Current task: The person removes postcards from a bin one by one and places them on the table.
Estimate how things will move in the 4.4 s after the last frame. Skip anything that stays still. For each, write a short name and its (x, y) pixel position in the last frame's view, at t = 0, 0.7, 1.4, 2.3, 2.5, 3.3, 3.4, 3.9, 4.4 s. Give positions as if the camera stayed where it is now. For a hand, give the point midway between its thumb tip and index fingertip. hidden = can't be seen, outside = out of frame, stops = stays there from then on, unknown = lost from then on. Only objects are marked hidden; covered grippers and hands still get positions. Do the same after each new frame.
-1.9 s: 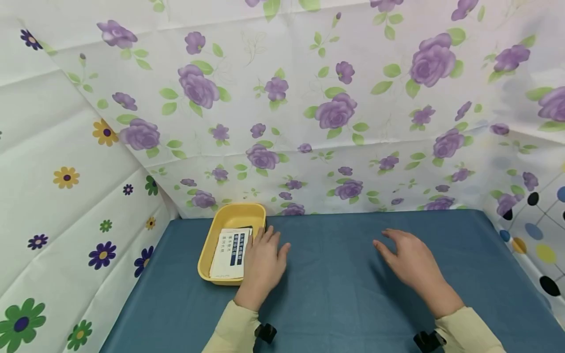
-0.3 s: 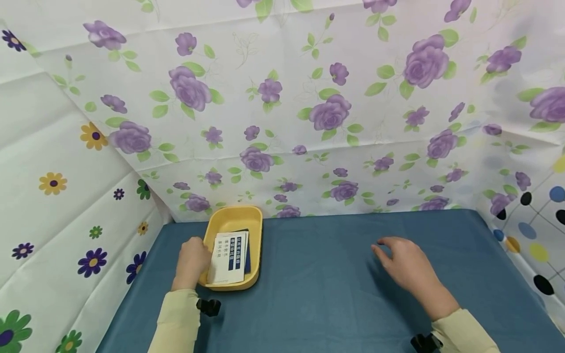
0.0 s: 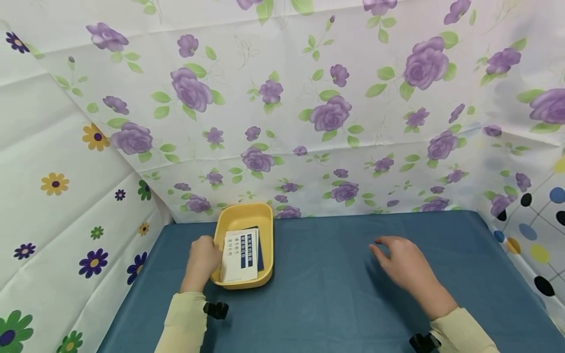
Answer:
yellow plastic bin: (245, 245) (278, 252) stops
white postcard with blue stripes: (240, 256) (273, 264) (272, 266) (271, 265) (271, 266) (275, 266) (276, 266) (276, 264) (276, 258)
left hand: (217, 246) (248, 251) stops
right hand: (364, 244) (336, 236) (293, 236) (272, 261) (272, 264) (278, 259) (278, 259) (281, 253) (282, 249)

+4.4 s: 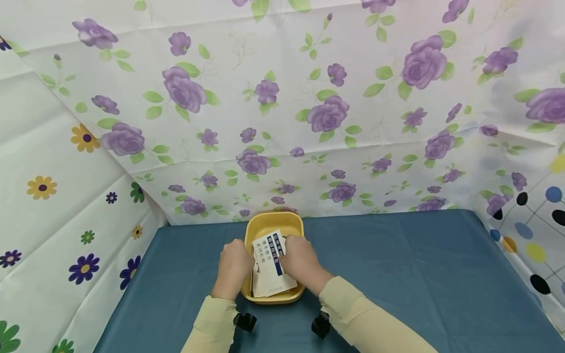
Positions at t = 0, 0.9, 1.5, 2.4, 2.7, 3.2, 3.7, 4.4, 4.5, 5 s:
white postcard with blue stripes: (273, 260) (307, 225) (333, 235) (330, 248) stops
right hand: (279, 251) (312, 222) (340, 233) (334, 246) (335, 248) (334, 249) (334, 245) (287, 234) (280, 235) (263, 247)

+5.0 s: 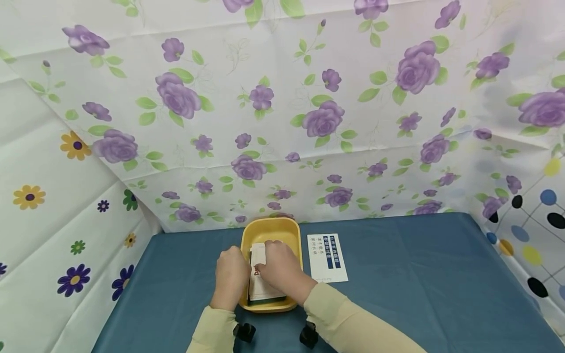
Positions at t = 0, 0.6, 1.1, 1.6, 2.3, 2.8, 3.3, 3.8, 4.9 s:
postcard with large red characters: (264, 271) (266, 271) (268, 270) (270, 268) (269, 269) (267, 268) (266, 265) (274, 247) (337, 240)
right hand: (259, 253) (265, 260) (269, 267) (272, 264) (273, 262) (273, 261) (272, 260) (280, 245) (339, 238)

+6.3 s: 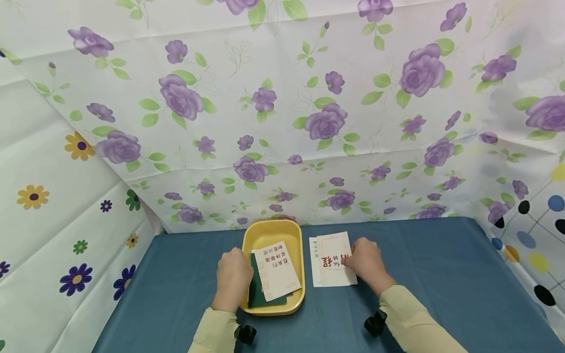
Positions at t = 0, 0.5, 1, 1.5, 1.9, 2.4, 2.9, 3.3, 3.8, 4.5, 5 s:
right hand: (342, 258) (341, 260) (341, 260) (341, 260) (338, 251) (306, 238) (274, 244) (269, 258) (271, 268) stops

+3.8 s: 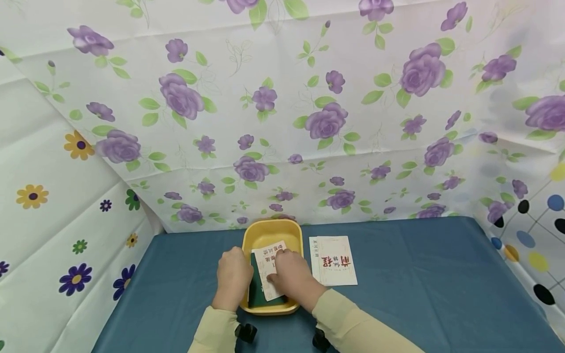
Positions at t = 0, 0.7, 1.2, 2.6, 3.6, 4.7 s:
postcard with three lines of red text: (274, 271) (272, 272) (273, 271) (273, 261) (315, 231) (346, 254)
right hand: (271, 268) (273, 271) (273, 270) (278, 257) (316, 229) (346, 252)

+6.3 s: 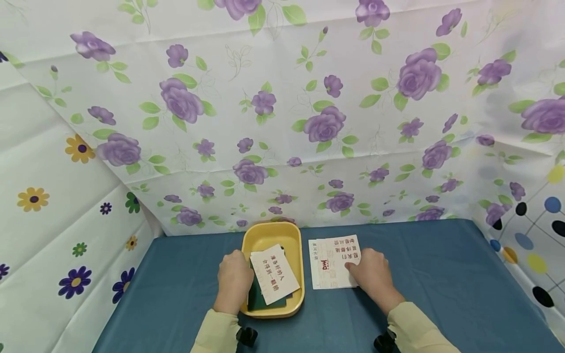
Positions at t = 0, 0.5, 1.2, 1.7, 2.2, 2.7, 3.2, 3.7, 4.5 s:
right hand: (346, 262) (347, 262) (310, 241) (285, 249) (274, 262) (272, 262) (271, 266) (271, 270) (278, 261)

